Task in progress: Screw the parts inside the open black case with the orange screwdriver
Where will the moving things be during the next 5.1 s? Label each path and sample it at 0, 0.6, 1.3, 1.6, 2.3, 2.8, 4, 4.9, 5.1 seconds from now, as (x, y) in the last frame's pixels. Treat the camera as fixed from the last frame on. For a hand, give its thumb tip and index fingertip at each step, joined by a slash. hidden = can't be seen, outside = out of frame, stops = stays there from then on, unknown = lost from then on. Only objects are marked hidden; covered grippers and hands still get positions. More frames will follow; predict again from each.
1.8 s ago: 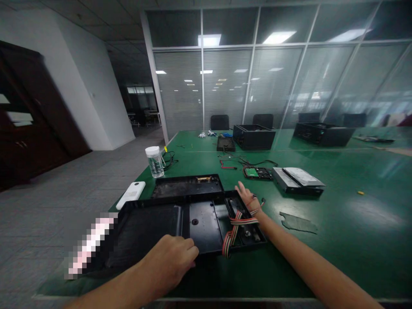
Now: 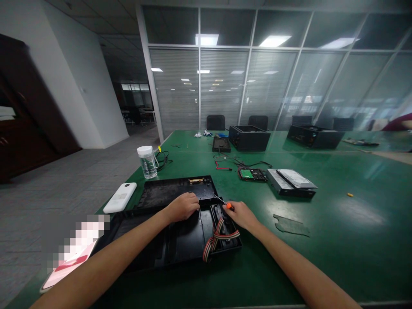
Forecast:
orange-handled screwdriver: (227, 204) (236, 196) (244, 185) (239, 198) (235, 200) (225, 198) (221, 198) stops
left hand: (199, 208)/(199, 210) (213, 207)/(215, 208) stops
right hand: (225, 208)/(225, 212) (231, 197)/(235, 208) (246, 195)/(246, 188) (251, 188)/(251, 192) (240, 196)/(240, 196) (224, 199)/(227, 198) (220, 194)/(224, 193) (217, 193)/(228, 192) (217, 191)/(224, 189)

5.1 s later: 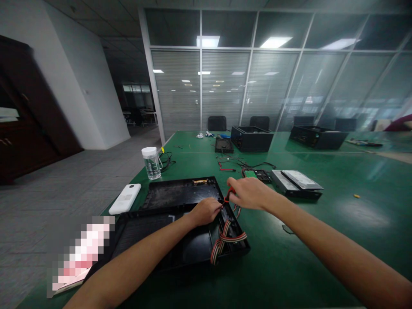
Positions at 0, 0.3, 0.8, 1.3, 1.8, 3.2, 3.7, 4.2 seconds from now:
orange-handled screwdriver: (228, 197) (226, 196) (232, 198) (269, 185) (251, 245) hidden (251, 195) (253, 195)
black case panel with ribbon cable: (178, 241) (178, 241) (178, 241) (178, 241) (177, 239) hidden (180, 194) (180, 194)
black case panel with gold strip: (182, 193) (182, 193) (182, 193) (182, 193) (182, 193) (183, 235) (187, 234) (187, 235)
left hand: (220, 211)/(222, 211) (220, 211)/(221, 211) (220, 210)/(222, 210) (215, 208)/(217, 210) (202, 221)/(198, 219) (191, 275)/(193, 272) (199, 270)/(194, 265) (225, 216)/(228, 211)
right hand: (227, 192)/(233, 190) (224, 191)/(232, 189) (234, 188)/(246, 196) (261, 193)/(263, 190) (245, 239)/(243, 239) unknown

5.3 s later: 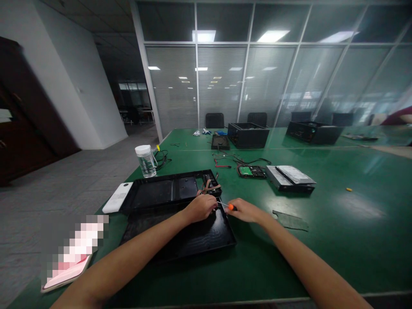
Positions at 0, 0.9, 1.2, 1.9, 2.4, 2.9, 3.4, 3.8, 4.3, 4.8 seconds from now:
orange-handled screwdriver: (229, 206) (235, 188) (231, 182) (235, 195) (231, 197) (231, 197) (220, 195) (219, 192) (228, 193) (260, 188)
left hand: (215, 208)/(217, 209) (217, 207)/(218, 210) (216, 207)/(216, 209) (215, 208)/(215, 212) (215, 208)/(216, 205) (214, 209)/(215, 205) (214, 208)/(215, 205) (214, 209)/(215, 205) (215, 208)/(215, 206) (219, 220)/(220, 214)
right hand: (225, 213)/(229, 217) (237, 193)/(238, 191) (240, 189)/(239, 184) (243, 183)/(243, 188) (238, 188)/(239, 191) (239, 188)/(239, 191) (221, 186)/(226, 187) (217, 182)/(223, 181) (232, 180)/(236, 189) (245, 189)/(249, 191)

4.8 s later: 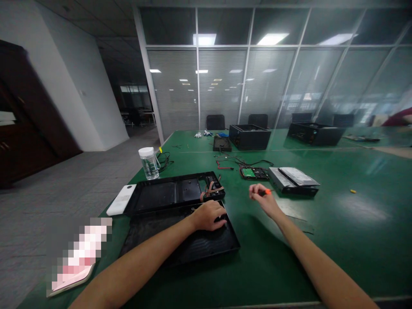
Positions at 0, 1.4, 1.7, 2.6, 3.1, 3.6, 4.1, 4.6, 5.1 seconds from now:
orange-handled screwdriver: (266, 191) hidden (255, 195) (236, 200) (230, 203) (241, 194) (239, 194) (239, 190) (233, 198)
black case panel with ribbon cable: (175, 194) (176, 236) (174, 239) (176, 234) (174, 235) stops
left hand: (225, 223)/(225, 218) (181, 283)/(180, 280) (181, 279)/(182, 272) (189, 213)/(195, 207) (198, 211)/(198, 212) (216, 207)/(217, 209) (215, 209)/(216, 211) (215, 209)/(217, 209) (215, 208)/(218, 207)
right hand: (251, 192)/(255, 194) (229, 203)/(225, 197) (257, 198)/(256, 196) (231, 202)/(237, 212) (226, 207)/(226, 211) (236, 196)/(239, 205) (236, 197)/(238, 201) (243, 200)/(243, 194) (245, 192)/(245, 194)

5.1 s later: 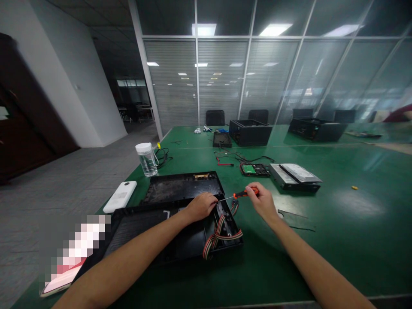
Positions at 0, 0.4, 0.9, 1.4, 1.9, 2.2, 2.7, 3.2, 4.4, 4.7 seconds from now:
orange-handled screwdriver: (235, 196) (234, 197) (233, 198) (230, 197) (218, 192) (217, 191) (218, 194) (249, 181) (259, 272) (228, 217)
black case panel with ribbon cable: (171, 233) (171, 233) (171, 233) (171, 233) (171, 233) (171, 233) (171, 233) (171, 233) (187, 246) (183, 217)
left hand: (216, 205)/(218, 204) (216, 205)/(218, 205) (215, 206)/(218, 206) (215, 206)/(218, 206) (214, 206)/(216, 206) (213, 207)/(215, 206) (214, 207)/(216, 206) (215, 204)/(216, 204) (192, 201)/(191, 198) (192, 221)/(188, 217)
right hand: (248, 189)/(247, 191) (244, 191)/(244, 193) (241, 193)/(241, 195) (234, 193)/(239, 193) (211, 182)/(220, 179) (212, 183)/(221, 178) (213, 182)/(227, 184) (260, 180)/(260, 187) (269, 273)/(262, 270) (232, 222)/(231, 216)

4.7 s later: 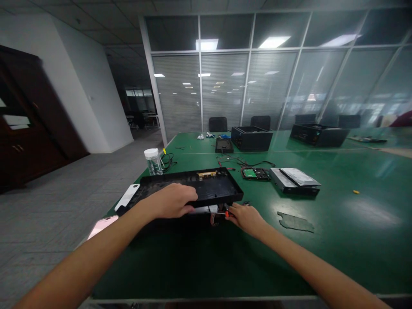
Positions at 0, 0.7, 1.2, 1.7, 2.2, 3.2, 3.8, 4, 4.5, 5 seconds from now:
orange-handled screwdriver: (227, 214) (243, 189) (240, 191) (239, 191) (240, 189) (238, 185) (233, 194) (232, 193) (231, 194) (221, 187)
black case panel with ribbon cable: (187, 215) (177, 191) stops
black case panel with gold strip: (185, 190) (179, 232) (180, 227) stops
left hand: (194, 211)/(191, 208) (186, 261)/(186, 257) (213, 208)/(213, 208) (213, 209)/(212, 211) (221, 205)/(220, 205) (219, 207)/(220, 207) (216, 206)/(218, 203) stops
right hand: (230, 217)/(230, 213) (243, 193)/(244, 193) (240, 193)/(240, 195) (238, 194)/(240, 197) (237, 192)/(240, 198) (240, 192)/(242, 187) (243, 182)/(242, 185) (241, 183)/(241, 185) (240, 184)/(240, 186) (221, 183)/(224, 182)

